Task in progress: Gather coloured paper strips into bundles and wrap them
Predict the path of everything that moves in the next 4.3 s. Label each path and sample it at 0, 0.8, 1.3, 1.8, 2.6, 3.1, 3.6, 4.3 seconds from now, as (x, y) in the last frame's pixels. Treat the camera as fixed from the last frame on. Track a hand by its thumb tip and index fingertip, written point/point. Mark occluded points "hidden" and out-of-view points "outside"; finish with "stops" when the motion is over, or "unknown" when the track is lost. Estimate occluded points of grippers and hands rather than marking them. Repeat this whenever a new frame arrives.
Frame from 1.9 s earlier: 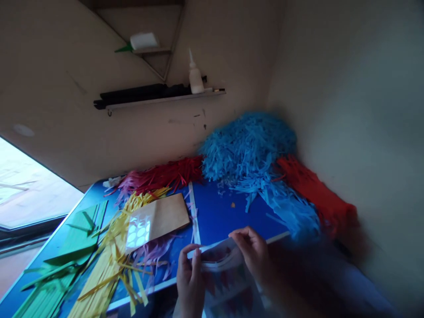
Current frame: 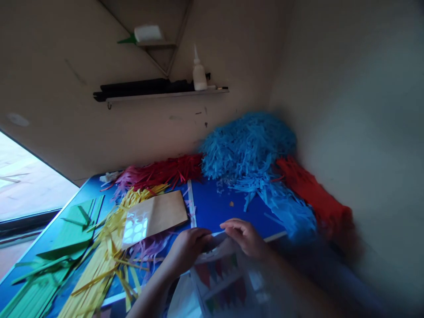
clear plastic bag with white header: (222, 276) (219, 272) (225, 281) (227, 292) (219, 297) (221, 299) (219, 307) (224, 311)
left hand: (212, 234)/(214, 240) (212, 230)/(213, 240) (209, 259)/(214, 253) (206, 263)/(207, 261) (202, 280)/(199, 262) (186, 279)/(195, 258) unknown
right hand: (224, 228)/(219, 227) (236, 226)/(226, 206) (220, 250)/(217, 243) (229, 246)/(227, 249) (207, 280)/(201, 276) (203, 274)/(196, 271) (203, 275)/(197, 271) (206, 278)/(205, 271)

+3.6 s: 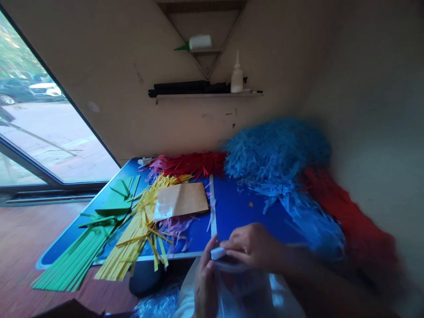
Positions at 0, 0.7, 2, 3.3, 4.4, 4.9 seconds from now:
clear plastic bag with white header: (240, 283) (243, 288) (259, 281) (259, 283) hidden hidden
right hand: (227, 253)/(220, 249) (229, 256)/(228, 251) (252, 259)/(251, 258) (254, 262)/(246, 256) (256, 284)/(244, 269) (259, 293)/(247, 273)

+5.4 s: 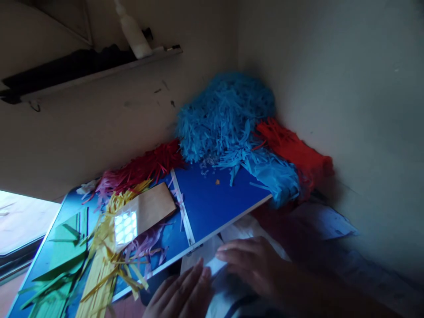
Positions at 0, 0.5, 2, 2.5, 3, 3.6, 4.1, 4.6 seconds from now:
clear plastic bag with white header: (222, 281) (221, 264) hidden hidden (227, 282) (221, 275) (215, 283) (215, 278)
glossy tan paper sheet: (144, 214) (144, 214) (140, 219) (123, 185) (205, 263) (212, 250) (205, 256) (206, 253)
right hand: (230, 272)/(215, 255) (219, 235)/(223, 233) (166, 202)/(170, 202) (149, 175)/(150, 173) (218, 228)/(212, 232) (206, 237)/(197, 239) (200, 246)/(199, 248) (196, 250)/(202, 248)

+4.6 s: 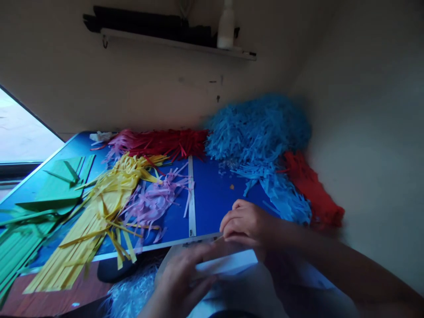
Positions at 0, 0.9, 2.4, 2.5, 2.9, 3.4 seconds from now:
clear plastic bag with white header: (232, 276) (228, 271) hidden hidden (216, 232) (221, 234)
glossy tan paper sheet: (225, 247) (201, 161) (190, 157) stops
right hand: (224, 240)/(226, 241) (227, 165)/(235, 143) (292, 298)/(275, 230) outside/(267, 271) (230, 245)/(226, 235) (225, 231)/(221, 226)

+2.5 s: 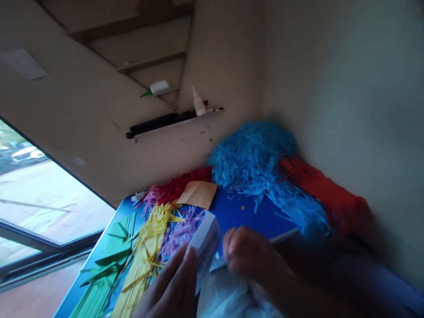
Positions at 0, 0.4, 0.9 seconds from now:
right hand: (233, 262)/(233, 247) (216, 239)/(219, 238) (213, 232)/(217, 234)

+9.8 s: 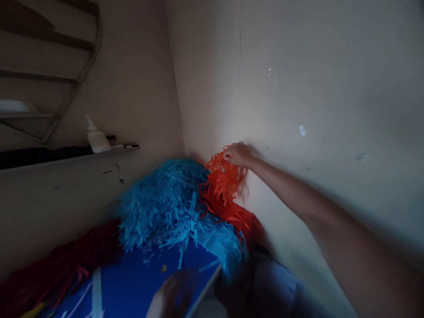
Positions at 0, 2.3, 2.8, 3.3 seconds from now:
bundle of orange paper strips: (224, 177) (173, 212) (44, 305) outside
left hand: (195, 262)/(197, 253) (150, 210)/(150, 209) (34, 308)/(55, 286) outside
right hand: (226, 157)/(225, 159) (192, 249)/(192, 245) (165, 256)/(159, 253) unknown

